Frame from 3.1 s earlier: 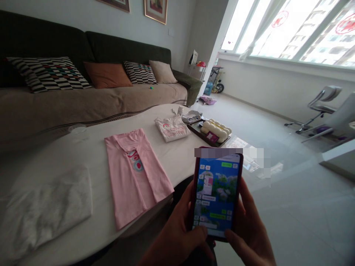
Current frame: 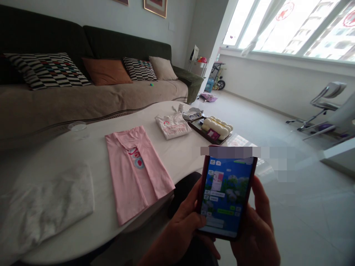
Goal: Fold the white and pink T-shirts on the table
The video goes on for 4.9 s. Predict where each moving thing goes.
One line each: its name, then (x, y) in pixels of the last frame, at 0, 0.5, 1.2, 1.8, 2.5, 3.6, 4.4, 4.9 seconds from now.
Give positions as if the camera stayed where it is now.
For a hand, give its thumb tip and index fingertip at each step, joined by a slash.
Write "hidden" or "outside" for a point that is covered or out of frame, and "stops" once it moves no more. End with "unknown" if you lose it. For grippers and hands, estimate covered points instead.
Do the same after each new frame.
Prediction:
left hand: (206, 225)/(204, 178) (207, 228)/(205, 181) (208, 232)/(204, 182) (207, 231)/(203, 184) (207, 232)/(205, 181) (208, 232)/(205, 180) (208, 224)/(204, 181) (208, 217)/(206, 180)
right hand: (249, 203)/(253, 179) (251, 206)/(255, 180) (252, 207)/(258, 181) (256, 204)/(256, 185) stops

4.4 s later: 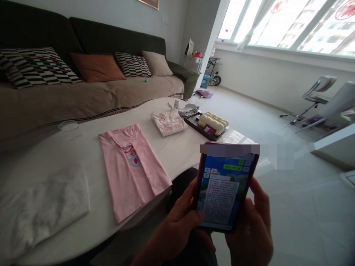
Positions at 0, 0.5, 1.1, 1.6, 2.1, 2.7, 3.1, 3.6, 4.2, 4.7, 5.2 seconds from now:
left hand: (203, 218)/(199, 177) (203, 211)/(201, 175) (203, 214)/(199, 176) (202, 214)/(198, 175) (202, 221)/(197, 177) (203, 213)/(199, 176) (204, 210)/(200, 174) (203, 209)/(199, 173) (201, 209)/(198, 173) stops
right hand: (250, 197)/(250, 181) (248, 196)/(248, 180) (250, 195)/(250, 180) (251, 195)/(250, 178) (249, 196)/(250, 181) (246, 202)/(246, 178) (237, 211)/(246, 178) (231, 213)/(247, 177) (231, 213)/(246, 176) (226, 211)/(246, 178) (228, 213)/(246, 177)

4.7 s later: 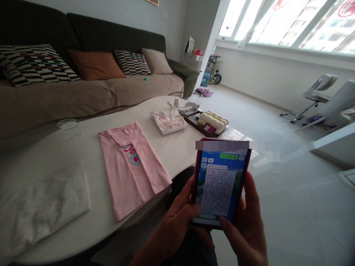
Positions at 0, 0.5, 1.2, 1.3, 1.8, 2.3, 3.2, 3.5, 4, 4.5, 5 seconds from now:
left hand: (200, 208)/(197, 171) (200, 208)/(197, 171) (200, 209)/(199, 174) (200, 209)/(199, 174) (200, 210)/(200, 174) (200, 210)/(199, 173) (200, 214)/(199, 174) (201, 218)/(197, 173) (212, 222)/(203, 173) (214, 229)/(203, 174) (217, 229)/(204, 174)
right hand: (225, 209)/(246, 176) (227, 211)/(246, 175) (238, 201)/(246, 176) (239, 201)/(246, 175) (239, 203)/(246, 175) (239, 206)/(246, 177) (239, 204)/(246, 176) (239, 206)/(246, 176) (238, 205)/(246, 177) stops

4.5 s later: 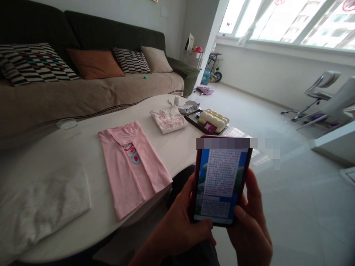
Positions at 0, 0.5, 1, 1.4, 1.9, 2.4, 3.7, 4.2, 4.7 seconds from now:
left hand: (216, 228)/(205, 173) (219, 228)/(206, 173) (204, 210)/(197, 170) (204, 208)/(198, 170) (205, 208)/(198, 169) (206, 209)/(198, 170) (204, 213)/(197, 171) stops
right hand: (240, 204)/(248, 174) (239, 203)/(248, 174) (231, 200)/(238, 172) (226, 202)/(239, 170) (220, 206)/(239, 169) (221, 206)/(238, 170) (223, 205)/(230, 174) (219, 197)/(229, 173) (229, 207)/(232, 175)

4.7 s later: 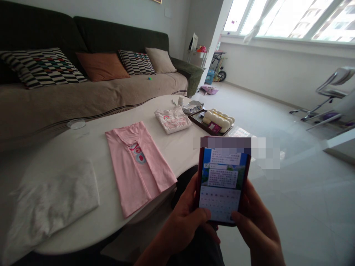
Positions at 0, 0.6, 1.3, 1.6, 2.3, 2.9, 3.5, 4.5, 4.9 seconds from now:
left hand: (211, 215)/(205, 170) (211, 216)/(204, 170) (211, 214)/(205, 170) (211, 214)/(203, 169) (214, 209)/(205, 170) (214, 206)/(206, 172) (204, 198)/(210, 175) (204, 205)/(203, 177) (206, 207)/(208, 180)
right hand: (236, 208)/(239, 176) (234, 208)/(238, 174) (229, 204)/(234, 173) (229, 203)/(234, 172) (225, 203)/(237, 172) (233, 208)/(239, 174) (247, 194)/(247, 167) (251, 202)/(250, 170) (250, 206)/(251, 172)

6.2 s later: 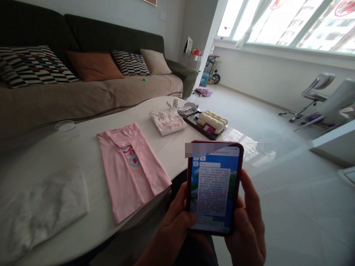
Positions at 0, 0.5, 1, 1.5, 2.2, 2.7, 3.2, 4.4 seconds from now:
left hand: (194, 215)/(193, 179) (198, 223)/(198, 180) (198, 217)/(197, 178) (199, 214)/(198, 179) (198, 211)/(199, 179) (198, 214)/(200, 180) stops

